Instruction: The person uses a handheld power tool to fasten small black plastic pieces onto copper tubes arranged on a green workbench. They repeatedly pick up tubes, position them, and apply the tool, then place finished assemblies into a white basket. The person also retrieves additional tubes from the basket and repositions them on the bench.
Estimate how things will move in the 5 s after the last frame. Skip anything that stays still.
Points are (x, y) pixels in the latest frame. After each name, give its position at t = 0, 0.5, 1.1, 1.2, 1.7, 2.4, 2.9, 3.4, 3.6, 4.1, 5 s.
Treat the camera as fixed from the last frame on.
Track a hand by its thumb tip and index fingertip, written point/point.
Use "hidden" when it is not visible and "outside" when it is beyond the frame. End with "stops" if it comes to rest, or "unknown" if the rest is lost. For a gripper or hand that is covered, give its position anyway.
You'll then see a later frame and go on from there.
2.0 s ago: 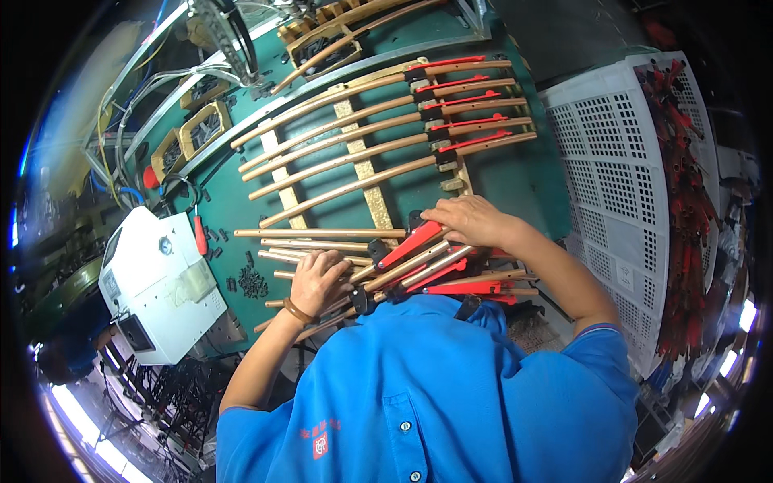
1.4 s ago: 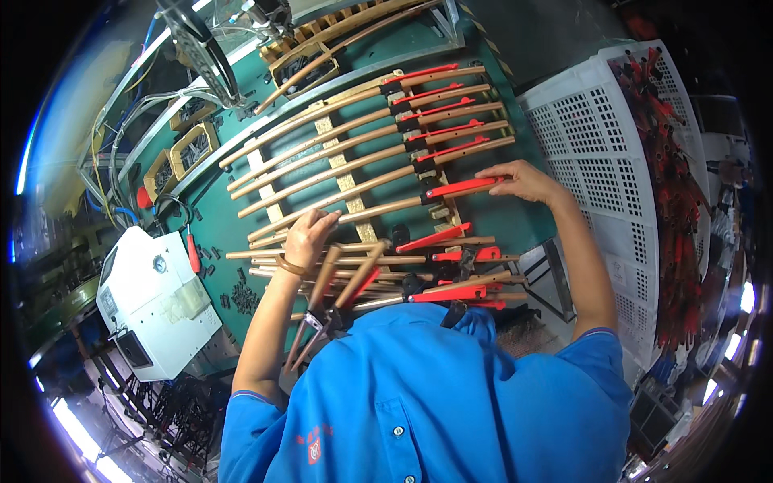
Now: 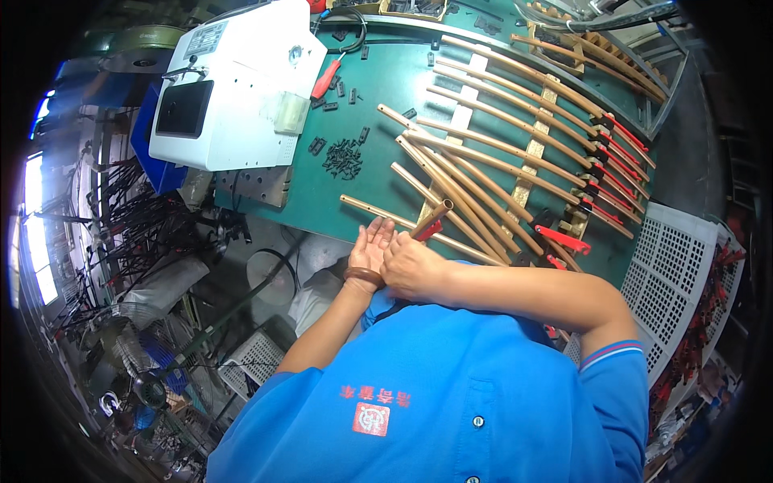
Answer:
copper tube with red lever: (425, 225) (411, 243) (430, 248) (472, 261) (520, 215) (515, 201) (536, 212) stops
copper tube with red lever: hidden hidden hidden hidden hidden hidden (491, 252) (528, 227) (522, 230) (529, 231) (528, 242)
bundle of copper tubes with red levers: (477, 217) (477, 217) (477, 217) (477, 217) (477, 217) (488, 249) (477, 267) (497, 269) (497, 269) (497, 269) (485, 263)
left hand: (360, 227)/(380, 220) (371, 270)/(379, 247) (356, 258)/(374, 231) (392, 252)/(416, 227) (489, 216)/(490, 209) (478, 242)/(483, 222) (471, 247)/(479, 243) (521, 234)/(528, 225) (515, 236)/(526, 229) (528, 233)/(540, 227) (466, 275)/(463, 241)
right hand: (396, 286)/(402, 260) (404, 267)/(404, 258) (452, 265)/(438, 247) (507, 277)/(489, 257) (623, 254)/(611, 255) (616, 245)/(612, 241) (534, 270)/(541, 249) (574, 260)/(579, 242) (574, 260)/(579, 242) (575, 267)/(585, 251) (567, 263)/(570, 260)

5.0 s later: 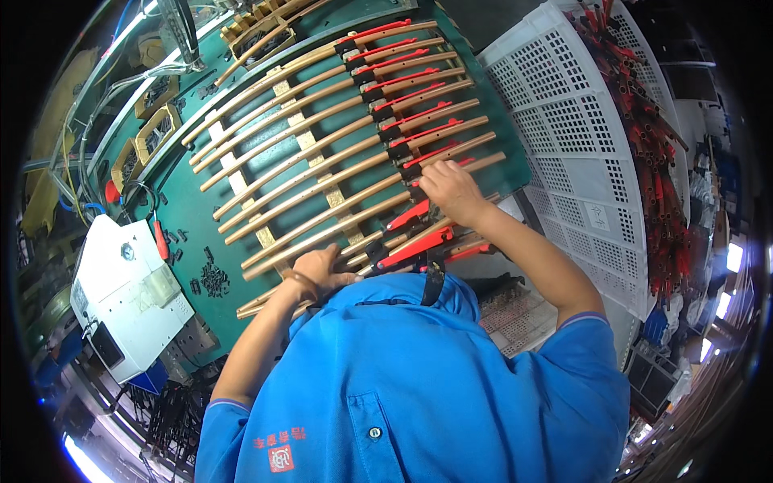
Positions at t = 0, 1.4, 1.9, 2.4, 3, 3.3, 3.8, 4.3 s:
copper tube with red lever: hidden (555, 188) (384, 230) (367, 205) (373, 228) stops
copper tube with red lever: hidden hidden hidden hidden (458, 367) (534, 397) (379, 266) (381, 245)
bundle of copper tubes with red levers: (368, 256) (421, 290) (435, 308) (420, 347) (429, 360) (416, 354) (431, 396) (486, 416)
left hand: (359, 281)/(339, 256) (418, 310)/(418, 297) (438, 341)/(436, 308) (420, 379)/(421, 356) (422, 385)/(423, 346) (418, 385)/(411, 348) (461, 421)/(444, 399) (509, 410)/(492, 412)
right hand: (430, 190)/(429, 185) (623, 169)/(622, 162) (428, 225)/(416, 216) (427, 197)/(421, 193) (469, 358)/(458, 362) (600, 323)/(582, 319) (425, 233)/(417, 223) (410, 214)/(400, 211)

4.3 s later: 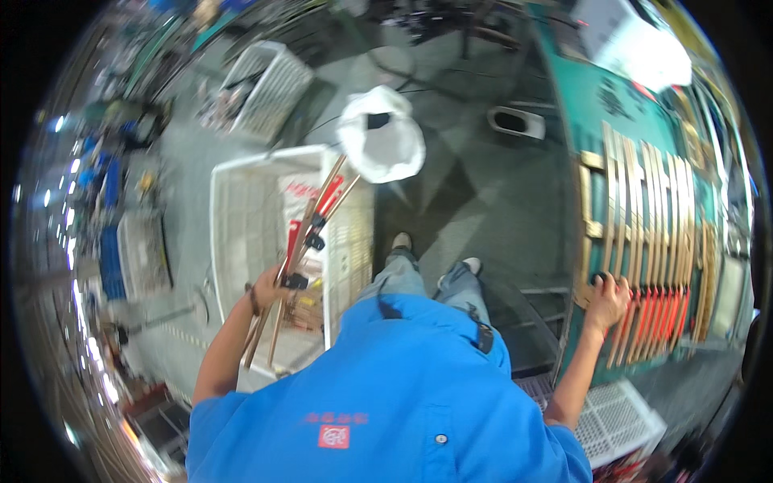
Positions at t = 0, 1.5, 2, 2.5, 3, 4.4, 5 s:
copper tube with red lever: (605, 248) (585, 227) stops
handful of black plastic pieces: hidden hidden hidden hidden hidden (634, 98) (624, 120)
left hand: (292, 295)/(296, 269) (352, 249)/(355, 236) (582, 239)/(605, 227) (614, 212)/(632, 205) (682, 215)/(695, 211) (617, 109)/(623, 103) (624, 135)/(626, 132)
right hand: (601, 279)/(609, 273) (539, 315)/(546, 305) (583, 324)/(608, 315) (635, 307)/(654, 316) (661, 292)/(679, 301) (681, 182)/(685, 178) (646, 125)/(646, 119)

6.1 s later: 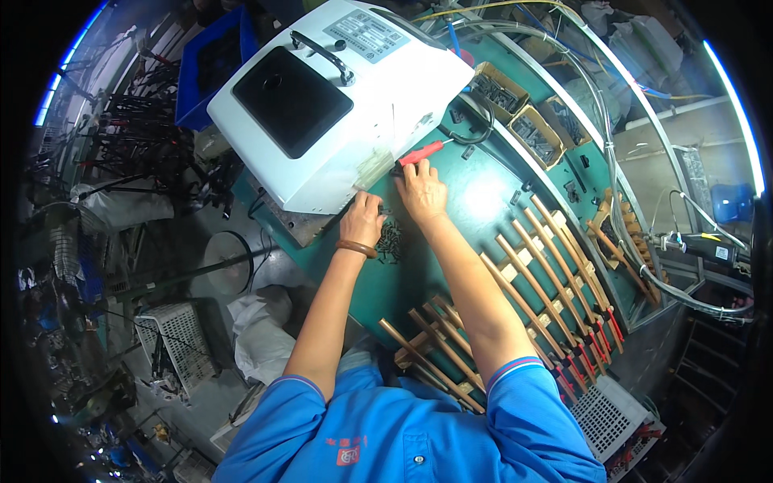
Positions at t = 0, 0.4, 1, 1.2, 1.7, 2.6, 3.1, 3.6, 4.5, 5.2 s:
handful of black plastic pieces: (372, 210) (375, 212) (385, 248) (398, 250) (494, 284) (491, 279) (472, 281) (439, 248) stops
white woven sack: (266, 332) (266, 332) (266, 332) (266, 332) (266, 332) (266, 332) (266, 332) (266, 332) (265, 338) (286, 325)
left hand: (383, 219)/(379, 203) (381, 220)/(384, 205) (377, 240)/(385, 226) (398, 243)/(408, 227) (492, 266)/(510, 274) (500, 262)/(507, 254) (483, 265)/(490, 258) (383, 289)/(381, 273) (296, 347)/(293, 344) (286, 345)/(286, 343)
right hand: (401, 182)/(412, 172) (422, 206)/(422, 198) (439, 230)/(443, 213) (438, 230)/(441, 214) (503, 296)/(509, 289) (557, 288)/(553, 285) (555, 304)/(556, 297) (414, 357)/(410, 353) (297, 342)/(297, 337) (303, 312)/(302, 307)

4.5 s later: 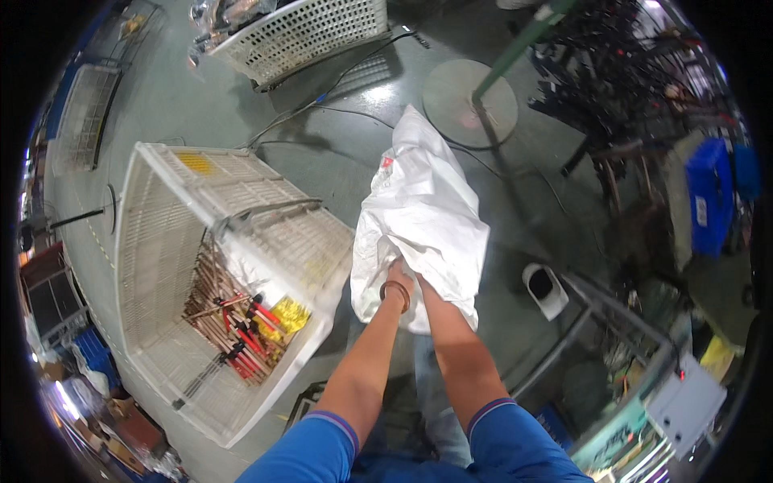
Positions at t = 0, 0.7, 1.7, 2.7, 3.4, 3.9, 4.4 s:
white woven sack: (419, 223) (421, 240) (415, 232) outside outside hidden hidden
double handful of black plastic pieces: hidden hidden hidden (617, 462) (618, 430) (619, 441) (630, 440)
left hand: (405, 266)/(403, 256) (374, 224)/(374, 220) (381, 261)/(387, 257) (627, 452)/(628, 446) (625, 425)/(626, 419) (630, 439)/(630, 435) (635, 438)/(633, 437)
right hand: (411, 265)/(413, 258) (419, 228)/(423, 223) (399, 268)/(406, 261) (622, 468)/(626, 466) (622, 440)/(620, 434) (623, 446)/(621, 442) (635, 446)/(633, 445)

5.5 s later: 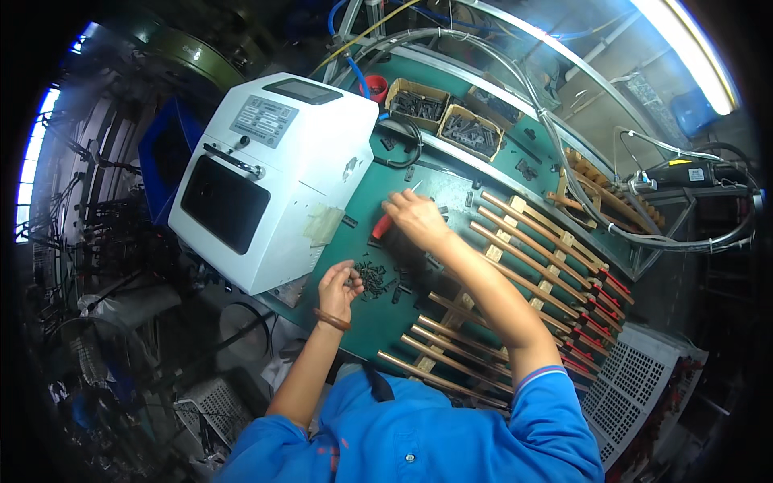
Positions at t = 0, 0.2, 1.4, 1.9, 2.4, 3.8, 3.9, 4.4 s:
red-handled screwdriver: (384, 225) (376, 222) (516, 169) (516, 169) (516, 169) (516, 169) (516, 169) hidden
handful of black plastic pieces: hidden hidden (407, 236) (398, 219) (435, 304) (481, 300) (483, 293) (496, 262)
black power screwdriver: (682, 175) (682, 175) (682, 175) (682, 175) (682, 175) (682, 175) (682, 175) (671, 225)
left hand: (347, 267)/(352, 260) (353, 271)/(356, 264) (373, 263)/(376, 248) (409, 232)/(406, 222) (429, 290)/(438, 293) (492, 293)/(495, 283) (496, 292)/(495, 276) (505, 273)/(503, 257)
right hand: (401, 215)/(395, 208) (385, 212)/(387, 211) (494, 204)/(494, 191) (444, 321)/(444, 315) (487, 365)/(492, 353) (672, 214)/(682, 207) (665, 181)/(682, 172) (654, 205)/(660, 205)

